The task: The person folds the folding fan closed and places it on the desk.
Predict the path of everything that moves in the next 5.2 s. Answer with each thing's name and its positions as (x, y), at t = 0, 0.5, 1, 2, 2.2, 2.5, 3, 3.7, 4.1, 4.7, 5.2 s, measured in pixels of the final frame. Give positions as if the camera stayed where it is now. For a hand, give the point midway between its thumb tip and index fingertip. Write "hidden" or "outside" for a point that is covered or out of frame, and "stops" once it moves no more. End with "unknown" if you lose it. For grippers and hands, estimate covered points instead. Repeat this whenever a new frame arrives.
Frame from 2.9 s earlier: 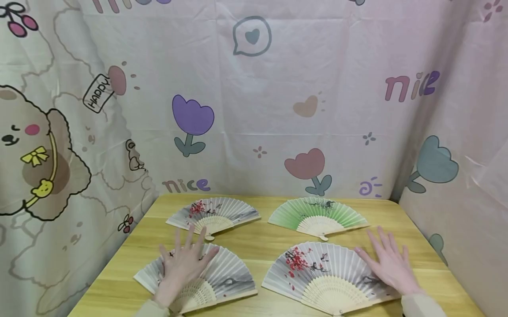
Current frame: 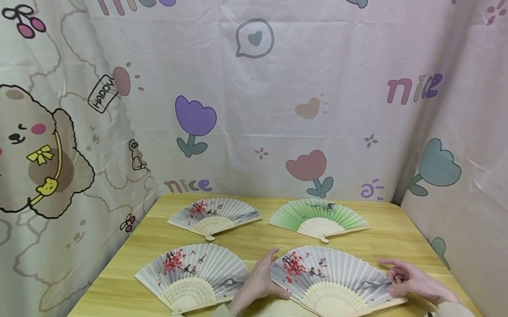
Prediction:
grey folding fan with red blossoms: (333, 280) (332, 275) (330, 267) (320, 247) (320, 243) (319, 236) (318, 228) (316, 228) (312, 230) (310, 231) (309, 233)
left hand: (280, 276) (279, 274) (275, 266) (266, 251) (265, 249) (265, 247) (266, 244) (274, 246) stops

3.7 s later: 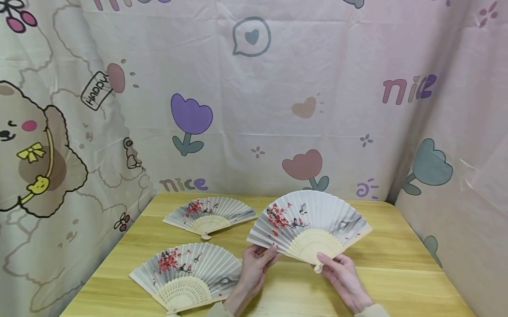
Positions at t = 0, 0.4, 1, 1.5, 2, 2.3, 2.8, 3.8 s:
grey folding fan with red blossoms: (311, 227) (308, 229) (306, 230) (304, 231) (304, 234) (302, 235) (300, 240) (302, 241)

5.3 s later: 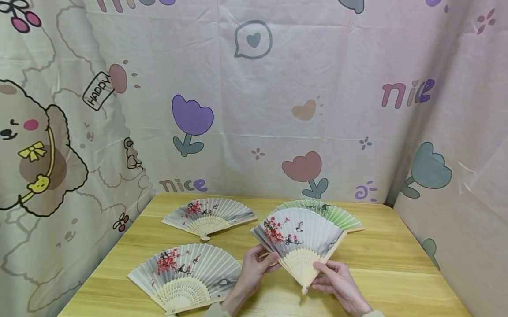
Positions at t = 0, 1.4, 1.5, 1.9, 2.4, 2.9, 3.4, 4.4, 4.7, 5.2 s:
grey folding fan with red blossoms: (300, 245) (298, 248) (298, 248) (298, 250) (298, 251) (297, 253) stops
right hand: (309, 267) (305, 269) (306, 270) (306, 271) (306, 272) (305, 275) (304, 275) (302, 277) stops

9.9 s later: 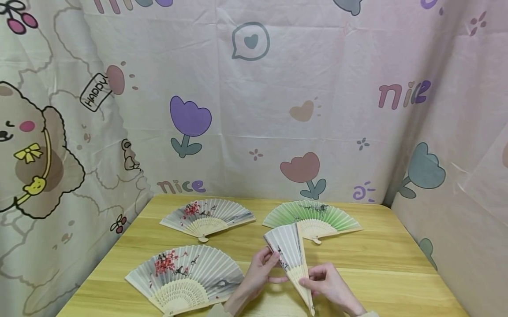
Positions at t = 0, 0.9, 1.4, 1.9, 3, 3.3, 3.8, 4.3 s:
right hand: (297, 287) (296, 291) (296, 294) (295, 294) (294, 297) (294, 298) (295, 304) (295, 304)

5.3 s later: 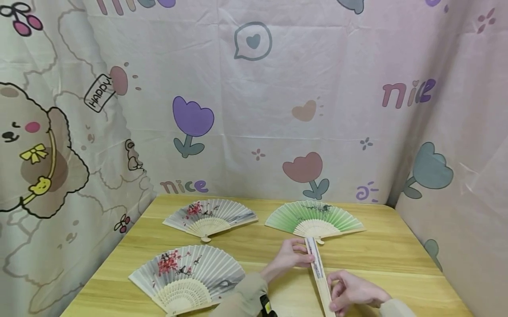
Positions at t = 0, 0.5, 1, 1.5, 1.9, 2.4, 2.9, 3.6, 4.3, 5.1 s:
grey folding fan with red blossoms: (320, 276) (327, 281) stops
green folding fan: (315, 219) (315, 219) (315, 219) (315, 219) (315, 219) (315, 219) (316, 219) (316, 219) (309, 213) (301, 203)
left hand: (309, 255) (317, 266) (316, 265) (315, 265) (311, 259) (303, 245) (302, 239) (298, 234) (292, 228) (280, 223)
right hand: (327, 306) (337, 312) (337, 311) (335, 301) (331, 253) (329, 238) (326, 235) (326, 234) (323, 233) (314, 228)

